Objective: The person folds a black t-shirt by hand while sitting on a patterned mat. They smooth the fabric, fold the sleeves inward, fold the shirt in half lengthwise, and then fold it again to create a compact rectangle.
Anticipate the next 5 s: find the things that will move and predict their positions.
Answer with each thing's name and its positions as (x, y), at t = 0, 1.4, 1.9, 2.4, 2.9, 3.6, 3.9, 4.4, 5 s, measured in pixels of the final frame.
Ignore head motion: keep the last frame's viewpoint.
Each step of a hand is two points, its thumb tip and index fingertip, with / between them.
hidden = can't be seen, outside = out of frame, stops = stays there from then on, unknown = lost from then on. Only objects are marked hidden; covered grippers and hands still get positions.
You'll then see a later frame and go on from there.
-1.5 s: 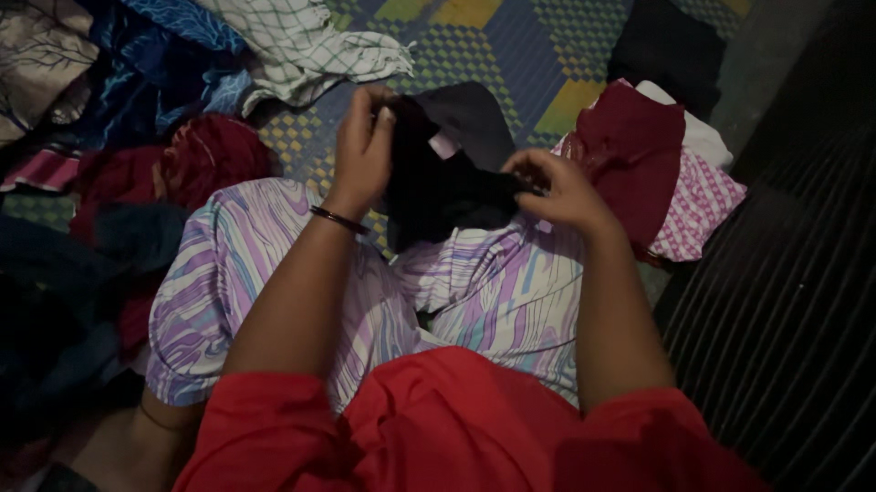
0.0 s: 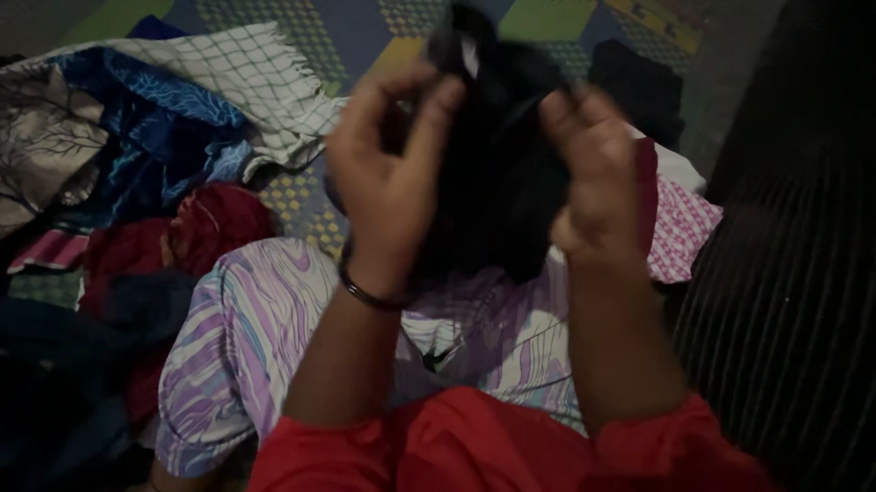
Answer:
black t-shirt: (490, 157) (505, 187) (526, 189) (519, 176) (513, 178) (499, 148) (491, 139) (502, 113) (494, 126)
left hand: (445, 81)/(428, 71) (528, 153)/(509, 132) (524, 146)/(511, 128) (523, 135)/(520, 114) (513, 130)/(519, 109) (459, 101)/(479, 55) (433, 93)/(447, 43) (428, 97)/(435, 39) (433, 109)/(431, 87)
right hand: (551, 97)/(543, 85) (541, 154)/(550, 143) (553, 110)/(581, 135) (570, 102)/(554, 109) (540, 118)/(525, 68) (558, 49)/(574, 3) outside outside outside

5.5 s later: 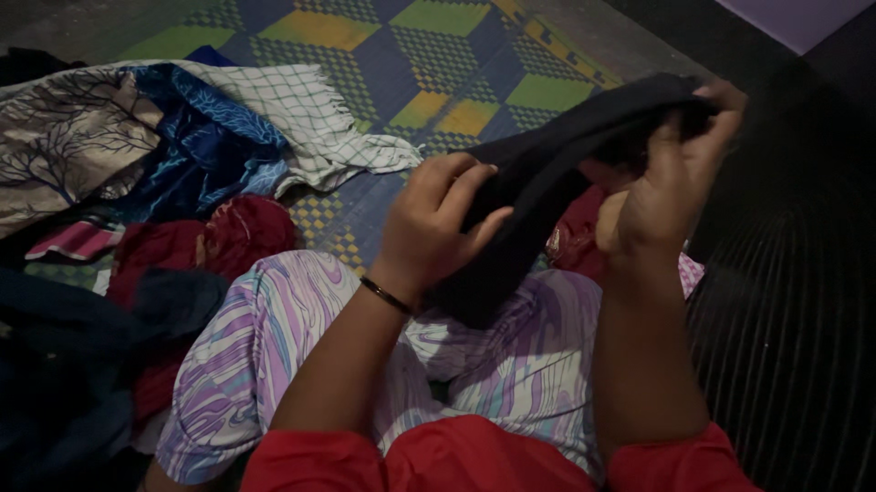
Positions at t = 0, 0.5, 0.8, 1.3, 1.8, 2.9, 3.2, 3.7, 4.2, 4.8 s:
black t-shirt: (527, 198) (528, 196) (527, 199) (532, 190) (540, 185) (522, 193) (522, 185) (534, 166) (540, 164) (542, 155)
left hand: (500, 207)/(487, 173) (483, 188)/(477, 170) (465, 190)/(480, 177) (515, 218)/(498, 196) (512, 213)/(493, 189) (476, 168)/(476, 153) (455, 154)/(459, 140) (446, 103)/(450, 86) (456, 46)/(467, 29) (480, 41)/(505, 39)
right hand: (671, 101)/(697, 82) (667, 108)/(689, 89) (666, 104)/(688, 90) (666, 106)/(689, 89) (647, 111)/(677, 91) (646, 124)/(679, 103) (650, 117)/(683, 107) (697, 84)/(731, 89) (689, 81)/(729, 70) (690, 70)/(738, 43)

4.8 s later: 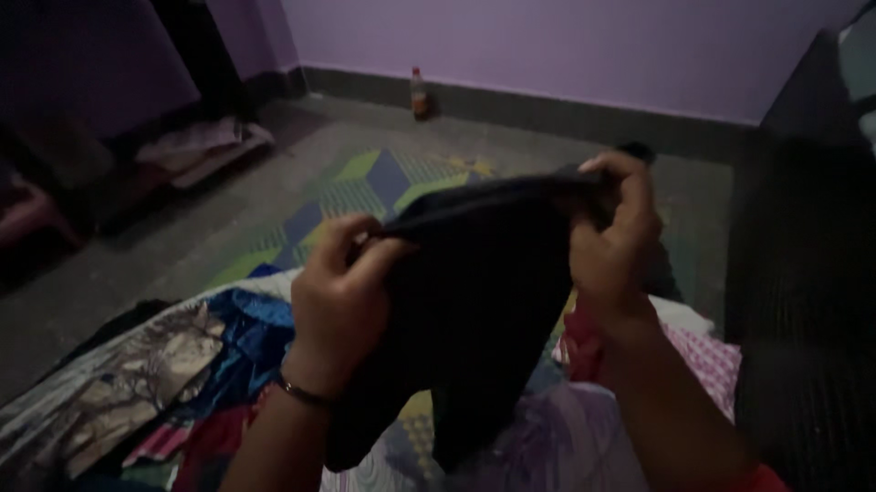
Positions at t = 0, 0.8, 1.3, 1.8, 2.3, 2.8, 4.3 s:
black t-shirt: (472, 301) (468, 265) (451, 239) (474, 341) (471, 370) (469, 382) (547, 365)
left hand: (388, 248)/(401, 242) (381, 229)/(404, 228) (362, 189)/(374, 179) (426, 446)/(441, 443) outside (427, 489)/(452, 491) (578, 462)/(591, 443)
right hand: (574, 193)/(589, 169) (585, 159)/(597, 145) (531, 164)/(537, 149) (555, 436)/(557, 412) (540, 468)/(538, 448) (546, 459)/(542, 441) (690, 364)/(722, 356)

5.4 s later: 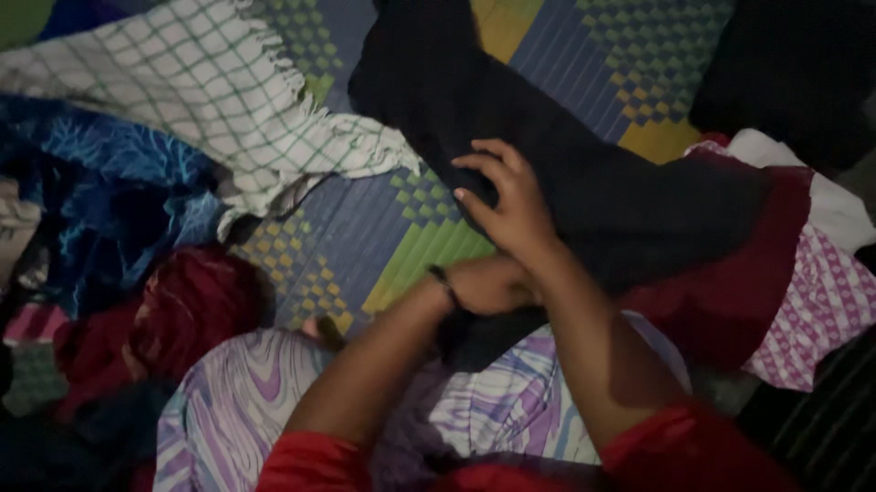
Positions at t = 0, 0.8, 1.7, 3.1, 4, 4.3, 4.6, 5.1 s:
black t-shirt: (568, 171) (569, 166) (524, 223) (485, 221) (491, 217) (489, 215) (477, 217) (460, 219)
left hand: (536, 299)/(544, 299) (387, 84)/(372, 70) (345, 227)/(326, 213) (310, 211)/(284, 201) (218, 194)/(220, 207) (191, 208)/(196, 211) (210, 203)/(215, 209) (148, 215)/(167, 210)
right hand: (461, 190)/(461, 159) (541, 209)/(508, 139) (433, 270)/(430, 207) (504, 195)/(492, 191) (448, 237)/(451, 226) (457, 242)/(464, 207) (465, 234)/(465, 218) (471, 250)/(465, 225)

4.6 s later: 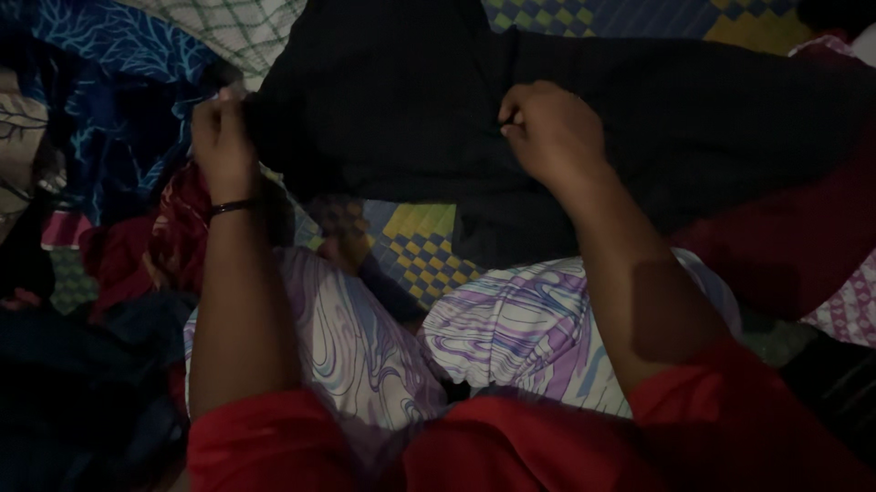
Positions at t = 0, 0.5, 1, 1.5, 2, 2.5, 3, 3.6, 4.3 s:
black t-shirt: (520, 116) (504, 109) (549, 109) (563, 122) (516, 120) (491, 129) (479, 126) (481, 124) (485, 120)
left hand: (237, 97)/(242, 106) (174, 94)/(193, 91) (316, 71)/(281, 37) (314, 32)/(313, 45) (120, 49)/(181, 100) (193, 158)/(145, 134) (316, 182)/(254, 136) (257, 114)/(247, 97) (286, 123)/(259, 100)
right hand: (507, 132)/(507, 113) (513, 147)/(509, 118) (520, 213)/(495, 198) (517, 115)/(531, 69) (504, 135)/(538, 48) (506, 183)/(517, 131) (567, 88)/(564, 76) (534, 144)/(533, 80) (535, 93)/(546, 62)

